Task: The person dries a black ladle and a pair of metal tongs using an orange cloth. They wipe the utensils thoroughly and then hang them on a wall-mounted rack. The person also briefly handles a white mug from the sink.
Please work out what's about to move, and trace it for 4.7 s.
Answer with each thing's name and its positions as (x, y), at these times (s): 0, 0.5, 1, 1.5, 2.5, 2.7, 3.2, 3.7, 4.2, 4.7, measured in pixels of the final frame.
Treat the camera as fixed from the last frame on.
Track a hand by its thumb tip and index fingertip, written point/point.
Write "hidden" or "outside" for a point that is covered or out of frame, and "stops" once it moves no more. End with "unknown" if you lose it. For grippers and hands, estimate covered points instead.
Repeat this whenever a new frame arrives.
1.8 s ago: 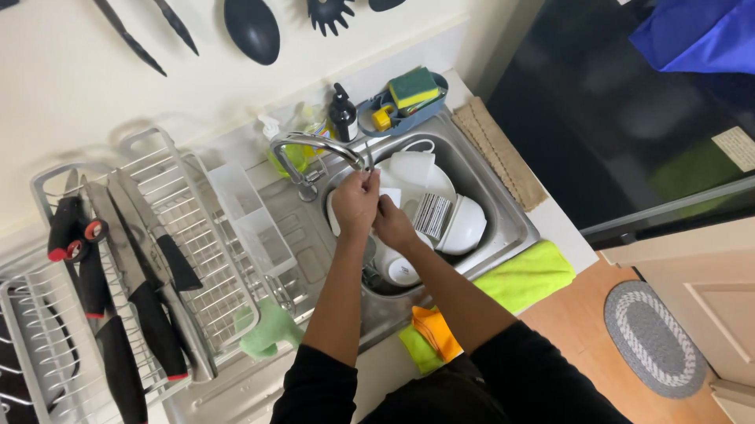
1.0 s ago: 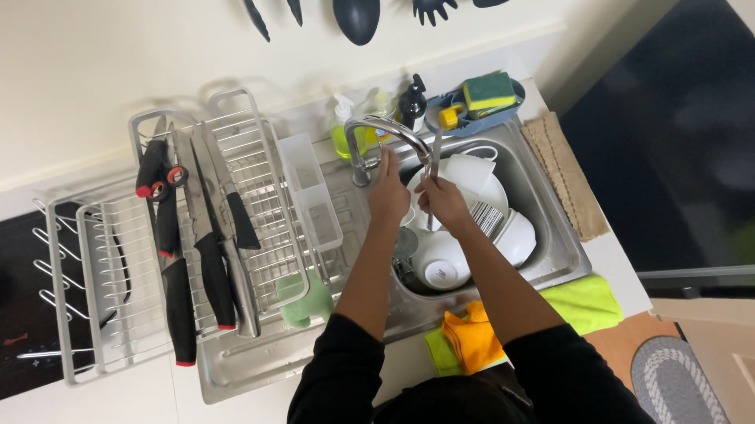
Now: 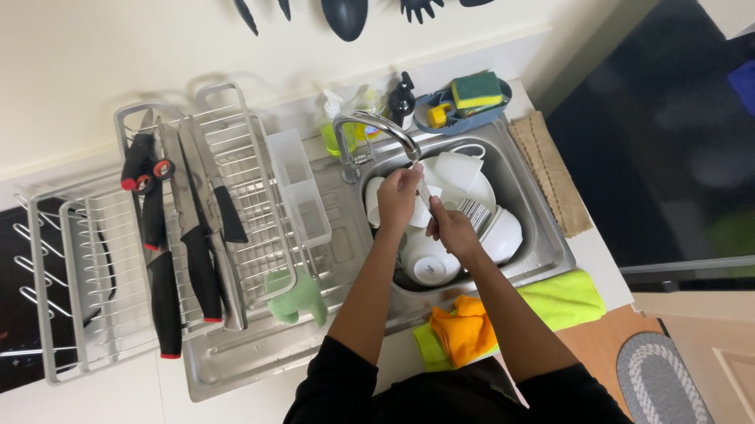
silver table knife: (423, 194) (419, 184) (415, 183) (412, 182) (443, 214) (443, 203) (254, 241) (225, 198) stops
left hand: (421, 168)/(421, 178) (420, 170)/(411, 164) (400, 158)/(395, 154) (399, 156)/(400, 153) (414, 233)/(400, 219) (411, 243)/(402, 229) (407, 281)/(406, 261) (425, 269)/(424, 266) (468, 248)/(461, 240) (479, 267)/(474, 262)
right hand: (435, 196)/(432, 235) (424, 194)/(414, 213) (408, 162)/(408, 159) (424, 195)/(419, 214) (454, 228)/(455, 224) (456, 233)/(458, 228) (248, 242)/(265, 242) (349, 288)/(332, 273) (406, 167)/(386, 153) (376, 164)/(352, 136)

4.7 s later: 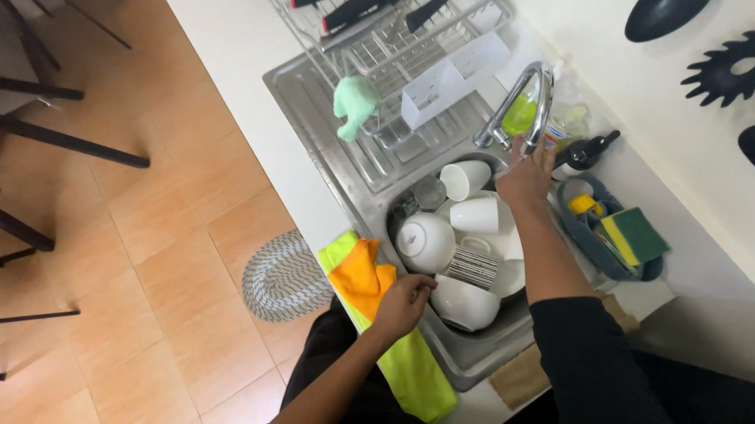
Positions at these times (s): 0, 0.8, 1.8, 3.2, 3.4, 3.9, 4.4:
white mug with handle: hidden (528, 229) (496, 229) (523, 224) (533, 219) (527, 220) (529, 226)
left hand: (427, 290)/(431, 285) (494, 275)/(498, 246) (485, 234)/(488, 220) (512, 238)/(507, 192) (518, 241)/(514, 190) (516, 136)/(518, 108) (535, 123)/(536, 114)
right hand: (501, 170)/(521, 133) (515, 233)/(547, 212) (553, 232)/(543, 235) (551, 225)/(541, 221) (555, 221)/(550, 213) (555, 219)/(553, 213) (565, 226)/(562, 226)

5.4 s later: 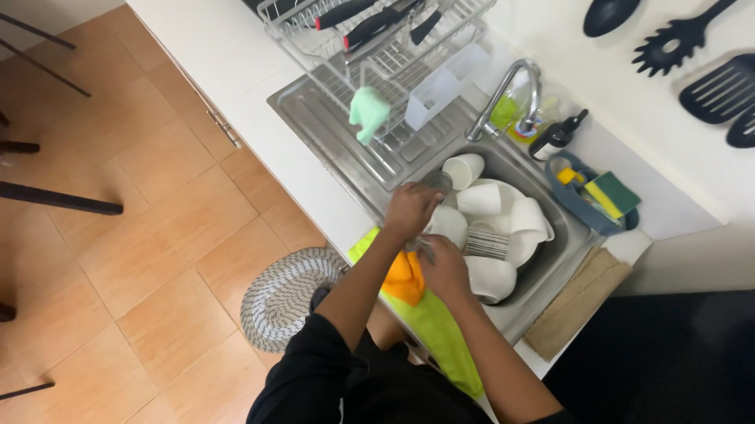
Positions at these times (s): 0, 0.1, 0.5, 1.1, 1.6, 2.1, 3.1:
orange cloth: (403, 277) (389, 269) (400, 250) (407, 209) (427, 177) (411, 212) (369, 221)
small knife with plain black handle: (434, 16) (434, 16) (434, 16) (434, 16) (406, 21) (419, 8) (396, 32)
left hand: (437, 196)/(437, 195) (415, 191)/(417, 188) (371, 178)/(375, 176) (408, 161)/(408, 169) (401, 45)/(394, 42) (408, 26)/(392, 15) (340, 59)/(340, 48)
right hand: (419, 251)/(422, 235) (389, 265)/(403, 240) (397, 241)/(410, 234) (397, 188)/(411, 177) (418, 171)/(439, 147) (408, 202)/(424, 184) (359, 211)/(374, 194)

